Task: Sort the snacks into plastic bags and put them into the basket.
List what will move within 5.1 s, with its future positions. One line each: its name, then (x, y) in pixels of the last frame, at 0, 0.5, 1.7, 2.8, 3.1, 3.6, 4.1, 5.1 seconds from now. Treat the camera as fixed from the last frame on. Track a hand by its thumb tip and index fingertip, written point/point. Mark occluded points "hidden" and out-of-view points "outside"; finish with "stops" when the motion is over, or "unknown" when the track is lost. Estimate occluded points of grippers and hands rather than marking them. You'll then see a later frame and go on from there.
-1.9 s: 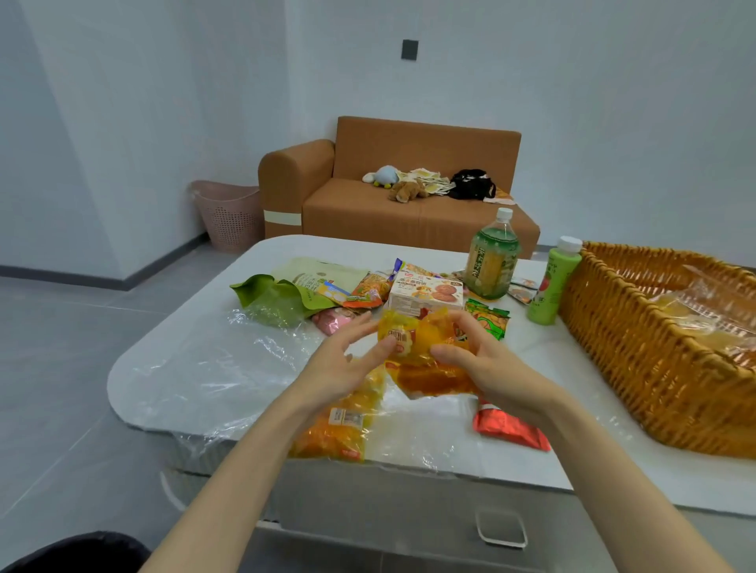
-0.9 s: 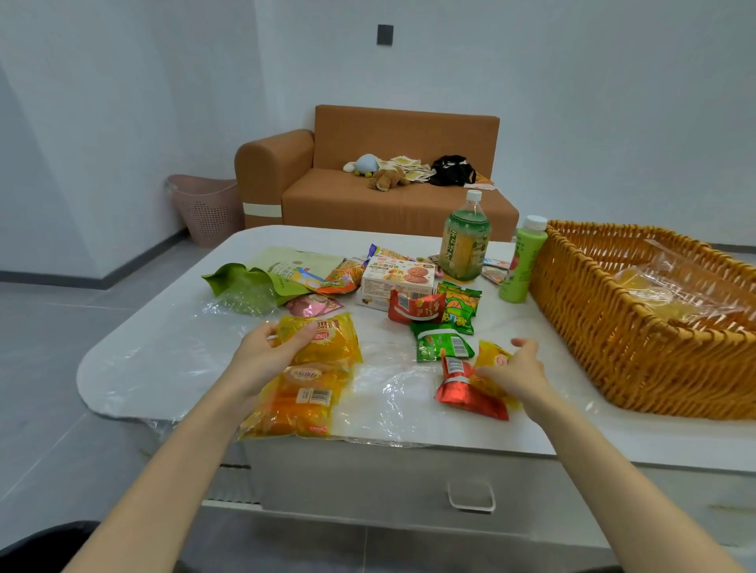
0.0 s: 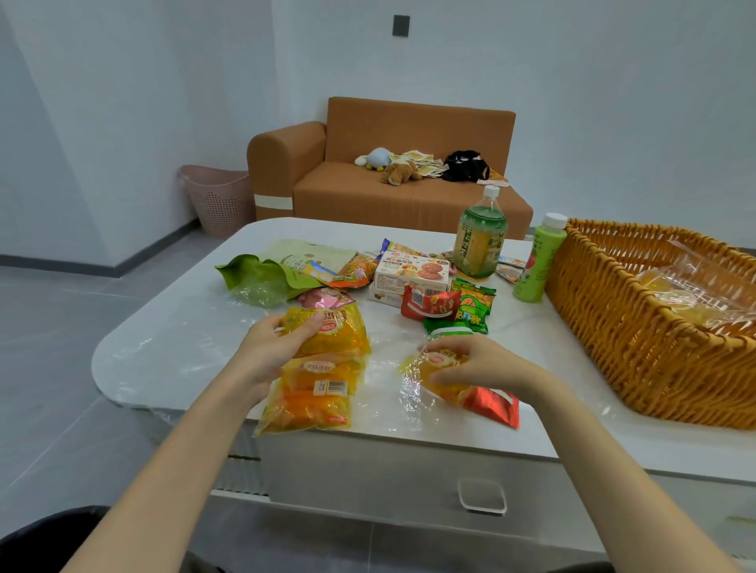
clear plastic bag of yellow jelly pouches: (340, 393) (339, 393) (345, 395) (361, 389) stops
yellow jelly pouch: (437, 373) (404, 379) (386, 390) (394, 392) stops
yellow jelly pouch: (328, 330) (327, 333) (336, 335) (479, 365) (442, 349) (406, 345) (409, 342) (386, 346)
left hand: (325, 309)/(314, 316) (325, 313)/(315, 320) (335, 318)/(324, 321) (357, 334)/(342, 314) (376, 383)/(349, 332) (379, 389)/(355, 324) (379, 390)/(346, 318) (385, 389)/(377, 322)
right hand: (426, 373)/(413, 344) (414, 380)/(397, 349) (393, 394)/(410, 398) (489, 343)/(487, 334) (448, 338)/(459, 339) (425, 334)/(433, 341) (430, 346)/(431, 344) (393, 355)/(384, 355)

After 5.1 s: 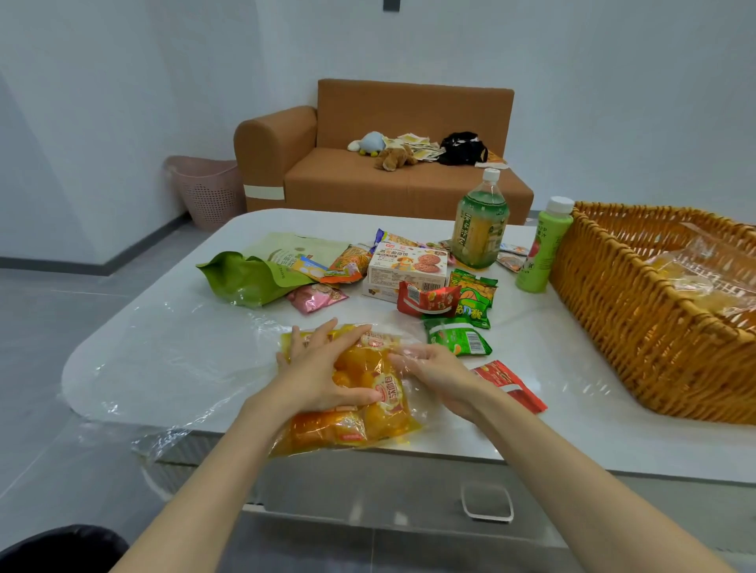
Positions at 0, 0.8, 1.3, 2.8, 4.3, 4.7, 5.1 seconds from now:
clear plastic bag of yellow jelly pouches: (352, 396) (371, 402) (370, 387) (374, 382) (370, 371) (370, 374) (371, 367)
yellow jelly pouch: (387, 402) (402, 418) (403, 419) hidden hidden hidden hidden
left hand: (380, 395)/(370, 322) (413, 382)/(402, 329) (406, 448)/(392, 353) (314, 423)/(323, 429) (286, 517)/(329, 432) (321, 416)/(328, 383) (356, 348)/(348, 320)
right hand: (389, 358)/(379, 358) (425, 371)/(417, 377) (432, 386)/(438, 341) (438, 429)/(427, 433) (451, 442)/(421, 410) (439, 427)/(427, 397) (391, 359)/(387, 329)

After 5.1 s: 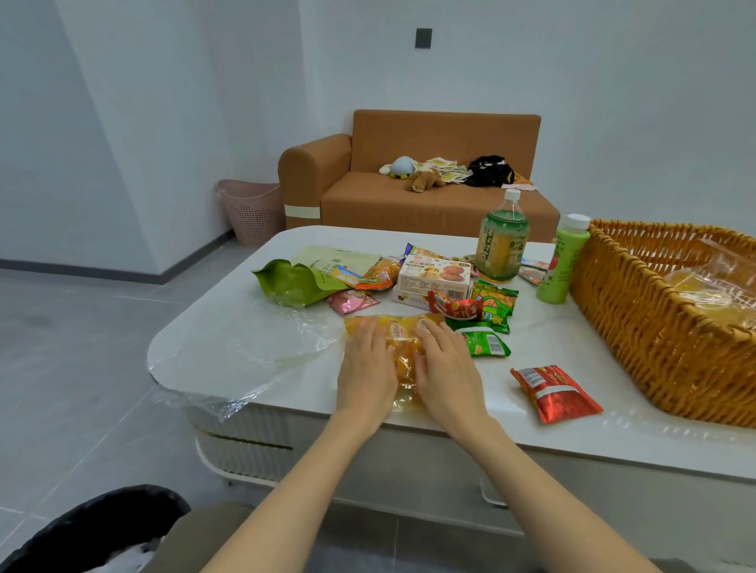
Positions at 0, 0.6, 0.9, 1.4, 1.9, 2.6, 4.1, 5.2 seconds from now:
clear plastic bag of yellow jelly pouches: (399, 357) (396, 362) (396, 363) (399, 359) (396, 362) (413, 376) (717, 205) (685, 289)
left hand: (387, 339)/(381, 316) (383, 331)/(386, 314) (382, 336)/(388, 316) (380, 330)/(380, 317) (384, 342)/(388, 321) (380, 339)/(382, 325) (647, 221)/(609, 194) (718, 301)/(678, 248)
right hand: (417, 350)/(414, 325) (409, 335)/(399, 323) (411, 345)/(396, 328) (412, 331)/(401, 335) (404, 353)/(397, 332) (452, 358)/(466, 373) outside outside

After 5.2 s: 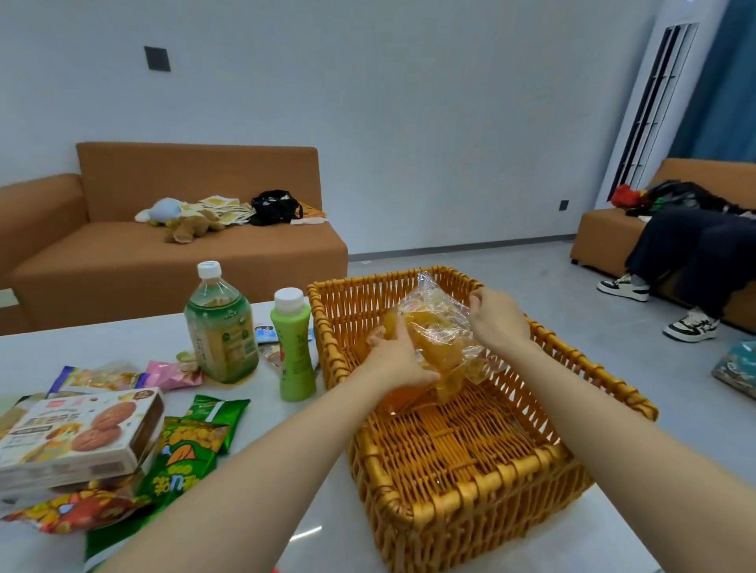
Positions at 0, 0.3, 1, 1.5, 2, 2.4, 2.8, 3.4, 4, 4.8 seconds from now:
clear plastic bag of yellow jelly pouches: (431, 337) (427, 339) (433, 322) (430, 322) (433, 324) (406, 340) (432, 324) stops
left hand: (439, 376)/(399, 311) (447, 396)/(395, 312) (429, 374)/(412, 303) (429, 379)/(400, 344) (420, 341)/(420, 334) (342, 357)/(345, 294) outside outside outside outside
right hand: (473, 294)/(473, 317) (485, 326)/(485, 341) (473, 292)/(470, 293) (444, 309)/(444, 288) (452, 292)/(446, 270) (392, 302)/(380, 257) outside/(14, 556) outside outside outside

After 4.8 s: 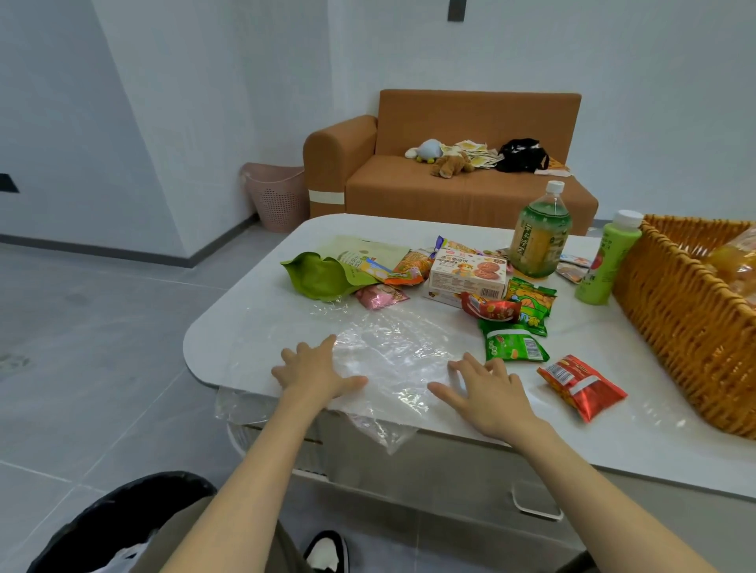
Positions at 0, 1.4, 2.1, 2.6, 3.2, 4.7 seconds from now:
empty clear plastic bag: (384, 366) (444, 338) (446, 336) (430, 325) (434, 367) (468, 390)
left hand: (364, 376)/(330, 332) (411, 332)/(412, 325) (431, 332)/(416, 331) (400, 318)/(395, 292) (383, 339)/(379, 325) (440, 312)/(454, 314)
right hand: (433, 381)/(448, 365) (541, 330)/(534, 331) (549, 328)/(542, 328) (529, 333)/(534, 327) (522, 370)/(506, 373) (459, 352)/(461, 330)

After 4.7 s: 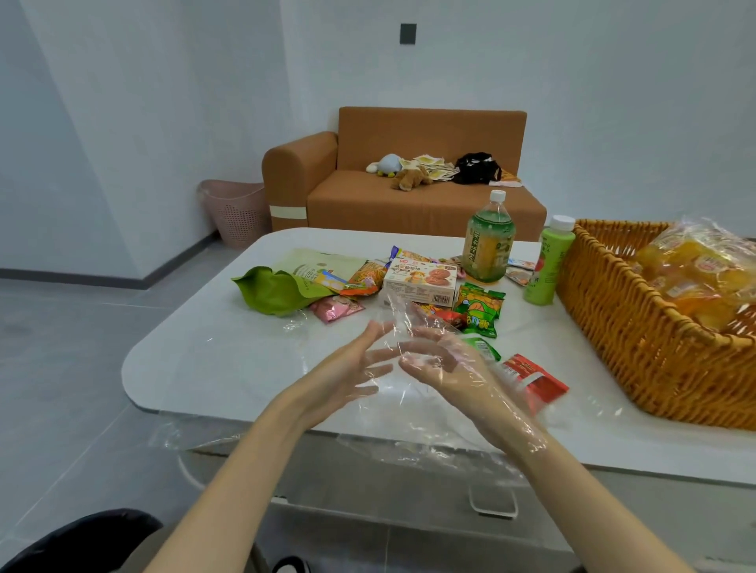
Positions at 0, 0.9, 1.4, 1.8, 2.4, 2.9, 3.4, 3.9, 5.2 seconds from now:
empty clear plastic bag: (431, 396) (423, 382) (412, 393) (404, 387) (399, 361) (403, 366) (402, 365) (407, 369) (452, 378)
red snack packet: (532, 383) (532, 383) (532, 383) (532, 383) (516, 389) (532, 364) (529, 406) (521, 396) (441, 383)
left hand: (380, 318)/(399, 319) (374, 313)/(379, 319) (339, 307)/(356, 309) (339, 305)/(354, 311) (329, 310)/(337, 314) (330, 313)/(333, 320) (333, 313)/(340, 324) (340, 317)/(349, 335) (397, 316)/(402, 330)
right hand: (399, 356)/(403, 334) (377, 391)/(401, 336) (370, 411)/(384, 353) (378, 431)/(398, 328) (507, 340)/(505, 330) (524, 368)/(534, 357) (501, 386)/(560, 355) (500, 391)/(541, 375) (437, 390)/(437, 368)

